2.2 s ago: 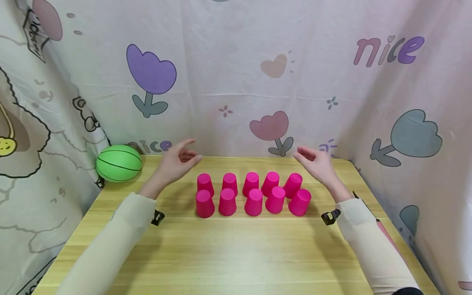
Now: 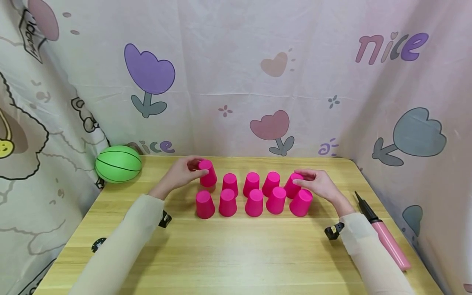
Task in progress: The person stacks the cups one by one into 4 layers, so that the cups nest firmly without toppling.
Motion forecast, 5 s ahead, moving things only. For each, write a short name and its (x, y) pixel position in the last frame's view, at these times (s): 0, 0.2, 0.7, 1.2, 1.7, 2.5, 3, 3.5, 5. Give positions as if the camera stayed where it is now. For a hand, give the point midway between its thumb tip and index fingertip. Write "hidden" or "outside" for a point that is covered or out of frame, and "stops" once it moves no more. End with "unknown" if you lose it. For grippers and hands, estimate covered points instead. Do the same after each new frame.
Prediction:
pink plastic cup: (207, 173) (211, 166) (221, 154) (227, 150) (229, 157) stops
pink plastic cup: (293, 184) (293, 184) (293, 184) (293, 184) (293, 184) (293, 184) (293, 184) (293, 184) (264, 156)
left hand: (201, 167) (204, 161) (216, 148) (223, 145) (225, 151) (224, 152) (222, 144) (217, 154) (197, 200)
right hand: (291, 177) (292, 177) (292, 177) (291, 178) (291, 177) (291, 178) (292, 177) (293, 179) (260, 148)

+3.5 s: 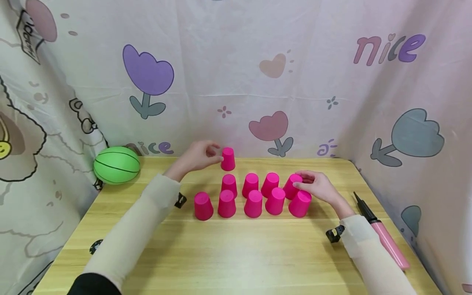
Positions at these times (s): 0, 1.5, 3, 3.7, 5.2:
pink plastic cup: (292, 185) (263, 157) (246, 158) stops
pink plastic cup: (203, 206) (203, 206) (203, 206) (203, 206) (201, 189)
left hand: (216, 155) (196, 201) (196, 202) (196, 202) (194, 183)
right hand: (292, 179) (259, 149) (240, 153) (243, 150) (299, 183)

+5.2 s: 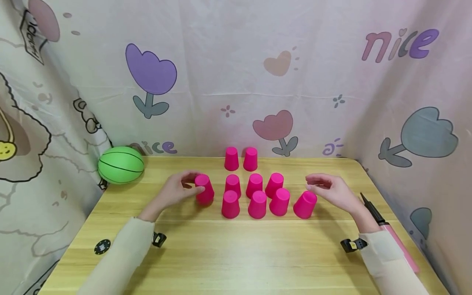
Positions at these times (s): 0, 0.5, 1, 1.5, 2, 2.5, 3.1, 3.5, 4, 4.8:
pink plastic cup: (204, 189) (209, 167) (212, 160) stops
pink plastic cup: (305, 205) (305, 205) (305, 205) (305, 205) (305, 205) (305, 205) (305, 205) (307, 195) (298, 176) (279, 159)
left hand: (198, 183) (202, 161) (205, 153) (205, 152) (207, 152) (208, 153) (207, 150) (202, 151) (205, 167) (220, 195)
right hand: (305, 184) (310, 195) (309, 198) (309, 199) (309, 199) (308, 201) (308, 200) (310, 188) (299, 168) (279, 151)

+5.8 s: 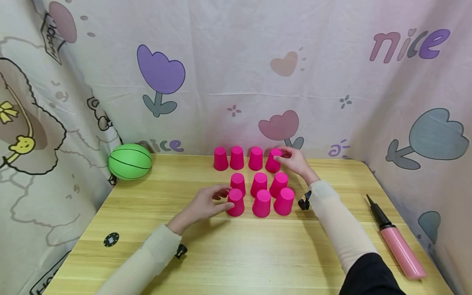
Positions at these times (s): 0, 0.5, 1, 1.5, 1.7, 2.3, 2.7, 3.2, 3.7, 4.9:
pink plastic cup: (235, 202) (235, 202) (235, 202) (236, 203) (235, 203) (228, 191) (223, 171) (224, 151) (228, 142) (228, 141)
left hand: (229, 199) (229, 200) (231, 201) (232, 201) (232, 202) (224, 188) (218, 168) (220, 147) (223, 138) (222, 136)
right hand: (272, 154) (272, 154) (274, 151) (279, 150) (281, 154) (288, 175) (289, 187) (286, 194) stops

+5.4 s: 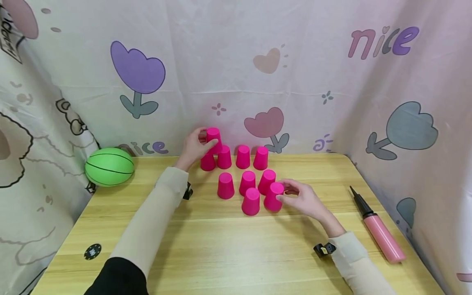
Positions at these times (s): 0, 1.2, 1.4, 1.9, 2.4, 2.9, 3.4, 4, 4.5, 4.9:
pink plastic cup: (274, 197) (260, 150) (257, 145) (253, 142) stops
pink plastic cup: (226, 185) (226, 185) (226, 185) (226, 185) (226, 185) (226, 185) (224, 185) (225, 181) (226, 159) (229, 153)
left hand: (206, 134) (212, 172) (217, 176) (220, 179) (221, 180) (222, 180) (222, 181) (221, 175) (221, 153) (225, 147)
right hand: (274, 191) (258, 144) (257, 139) (251, 137) (250, 134) (249, 134) (255, 132) (268, 156) (263, 174) (264, 175)

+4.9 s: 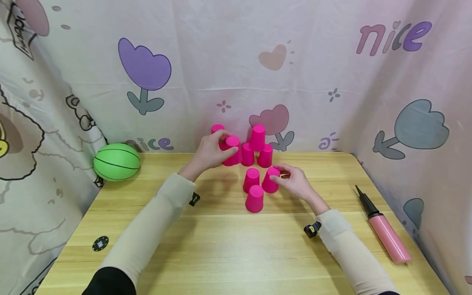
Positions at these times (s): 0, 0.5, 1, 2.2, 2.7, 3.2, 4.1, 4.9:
pink plastic cup: (233, 150) (237, 141) (238, 135) stops
pink plastic cup: (271, 180) (271, 180) (271, 180) (271, 180) (271, 180) (271, 180) (274, 152) (262, 122)
left hand: (229, 144) (233, 134) (234, 127) (234, 129) (234, 129) (231, 123) (227, 156) (246, 178)
right hand: (268, 173) (268, 173) (268, 173) (268, 173) (268, 173) (268, 173) (271, 144) (258, 113)

